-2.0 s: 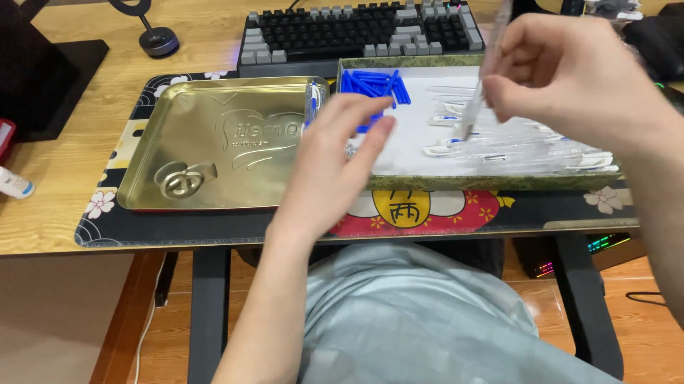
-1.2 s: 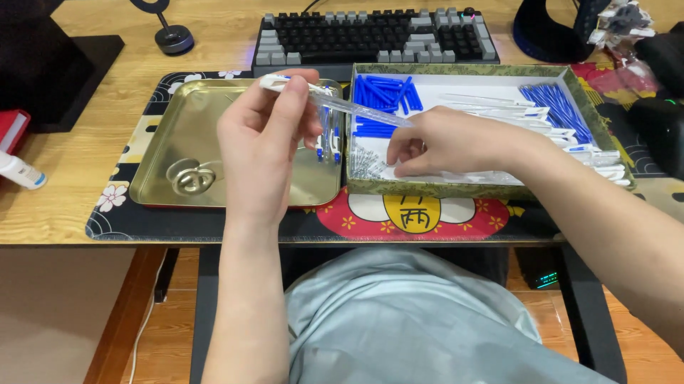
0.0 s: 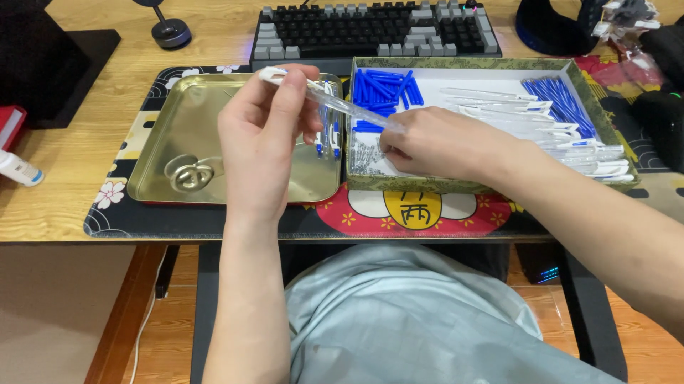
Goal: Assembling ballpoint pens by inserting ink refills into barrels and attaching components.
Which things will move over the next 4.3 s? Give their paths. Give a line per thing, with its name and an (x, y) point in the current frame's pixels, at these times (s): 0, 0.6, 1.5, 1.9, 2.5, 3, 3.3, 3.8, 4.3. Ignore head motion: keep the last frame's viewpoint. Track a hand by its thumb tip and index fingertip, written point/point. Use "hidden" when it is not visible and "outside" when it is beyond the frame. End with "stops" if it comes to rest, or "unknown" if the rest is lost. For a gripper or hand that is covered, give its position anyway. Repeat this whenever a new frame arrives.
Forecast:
clear pen barrel with white clip: (332, 101) (294, 80) (350, 142) (351, 141) (352, 133) (343, 132) (343, 132) (346, 135) (357, 142)
small metal spring: hidden (385, 147) (392, 130) (389, 132) hidden hidden hidden hidden hidden
left hand: (298, 75)/(317, 80) (310, 79)/(308, 47) (376, 138)/(381, 139) (380, 136)/(386, 133) (383, 125)/(391, 117) (374, 118)/(382, 113) (373, 121)/(380, 115) (374, 127)/(382, 121) (390, 136)/(396, 135)
right hand: (392, 152)/(403, 156) (402, 148)/(411, 158) (406, 136)/(404, 131) (402, 137)/(402, 133) (425, 97)/(423, 94) (543, 97)/(561, 94) (534, 97)/(567, 93) (525, 82)/(537, 80) (448, 123)/(446, 128)

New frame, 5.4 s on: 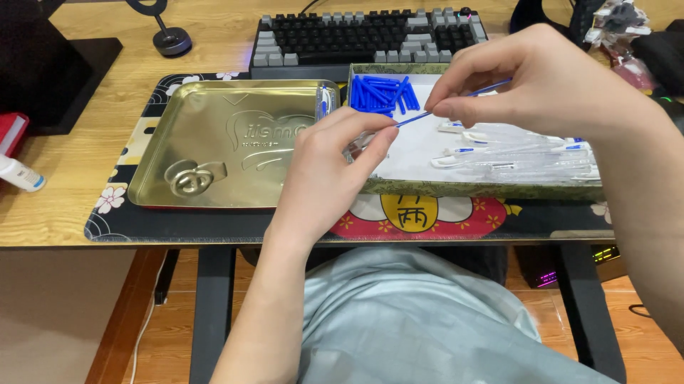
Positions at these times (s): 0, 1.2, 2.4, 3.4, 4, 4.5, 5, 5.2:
clear pen barrel with white clip: (356, 144) (335, 132) (340, 134) (341, 136) (336, 139) (337, 137) (343, 134) (348, 137)
blue plastic pen plunger: hidden (410, 101) (428, 74) (392, 125) (416, 86) (420, 95) (414, 106) (417, 108)
left hand: (391, 133)/(397, 129) (367, 118)/(367, 123) (374, 127)/(370, 123) (374, 121)/(386, 121) (382, 123)/(391, 122) (383, 120)/(392, 119) (387, 129)/(394, 121) (392, 133)/(399, 128)
right hand: (437, 114)/(431, 115) (417, 120)/(422, 111) (431, 98)/(428, 66) (402, 138)/(393, 132) (412, 105)/(410, 96) (415, 104)/(413, 94) (408, 119)/(402, 108) (409, 121)/(405, 110)

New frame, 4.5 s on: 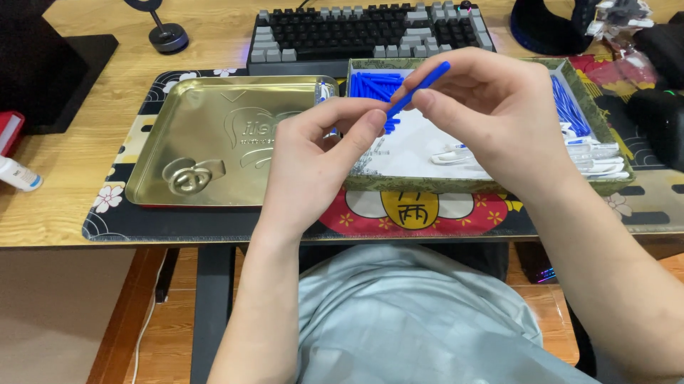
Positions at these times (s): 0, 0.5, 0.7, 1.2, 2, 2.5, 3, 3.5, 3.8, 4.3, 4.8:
clear pen barrel with white clip: (333, 133) (340, 131) (345, 134) (345, 133) (359, 134) (375, 147) (385, 147) (306, 90) (263, 85) (274, 119) (301, 124)
blue plastic pen plunger: (418, 90) (412, 101) (415, 104) (402, 112) (403, 129) (411, 148) (423, 145) (321, 70) (269, 69) (282, 109) hidden
left hand: (380, 116)/(390, 115) (384, 125)/(392, 116) (390, 129)/(397, 124) (389, 128)/(394, 117) (382, 138)/(381, 128) (392, 155)/(394, 142) (406, 153)/(407, 142) (314, 97)/(319, 88) (264, 92)/(262, 85) (268, 120)/(274, 124) (306, 118)/(300, 133)
right hand: (413, 99)/(410, 89) (406, 115)/(399, 104) (406, 117)/(403, 106) (413, 113)/(412, 102) (420, 128)/(414, 130) (425, 150)/(424, 147) (437, 146)/(438, 145) (476, 123)/(460, 129) (470, 131)/(454, 135) (506, 115)/(499, 116) (518, 132)/(513, 121)

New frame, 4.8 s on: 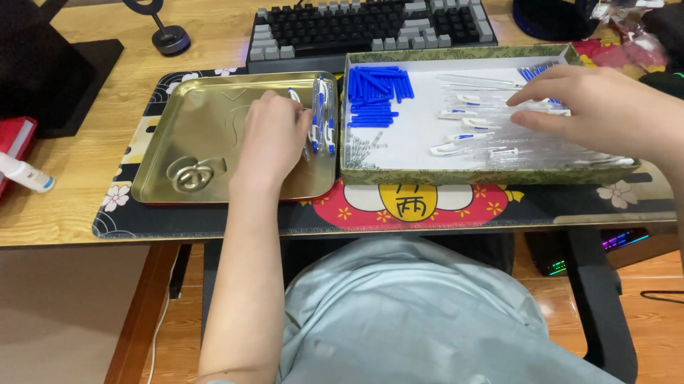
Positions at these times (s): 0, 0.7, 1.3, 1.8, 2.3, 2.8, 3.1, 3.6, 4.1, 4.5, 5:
clear pen barrel with white clip: (300, 119) (310, 104) (309, 94) hidden hidden hidden hidden hidden hidden (299, 86) (299, 86)
clear pen barrel with white clip: hidden hidden hidden (376, 92) (319, 82) (332, 87) (332, 88) (331, 89) (337, 97) (330, 121) (339, 128)
small metal spring: hidden hidden hidden hidden hidden hidden hidden (375, 140) (376, 120) (377, 101) (378, 112)
left hand: (306, 113)/(300, 128) (334, 110)/(308, 140) (328, 113)/(315, 111) (364, 71)/(375, 67) (329, 82)/(344, 76) (346, 87)/(358, 98) (349, 88)/(344, 118) (346, 92)/(358, 97) (348, 103)/(357, 78) (358, 107)/(365, 112) (371, 117)/(375, 114)
right hand: (519, 120)/(514, 109) (520, 105)/(519, 104) (519, 93)/(520, 92) (399, 105)/(393, 109) (388, 129)/(384, 104) (382, 140)/(380, 147) (380, 142)/(374, 144) (381, 132)/(405, 147) (396, 133)/(402, 146) (389, 108)/(387, 106) (393, 116)/(388, 113)

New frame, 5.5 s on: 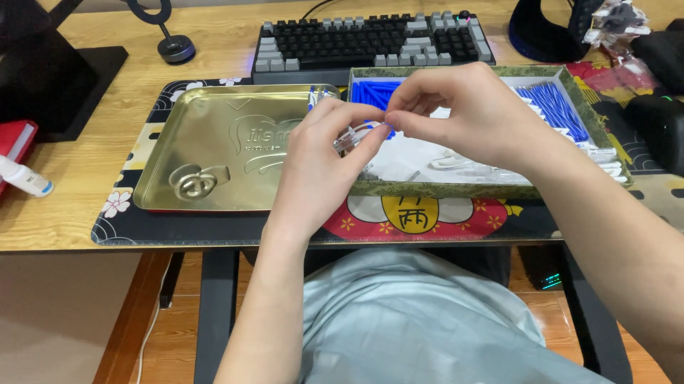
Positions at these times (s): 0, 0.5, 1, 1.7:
left hand: (384, 129)/(388, 120) (374, 115)/(381, 112) (376, 120)/(383, 115) (381, 120)/(388, 117)
right hand: (389, 118)/(390, 122) (503, 90)/(536, 108) (546, 103)/(542, 104) (535, 109)/(546, 101)

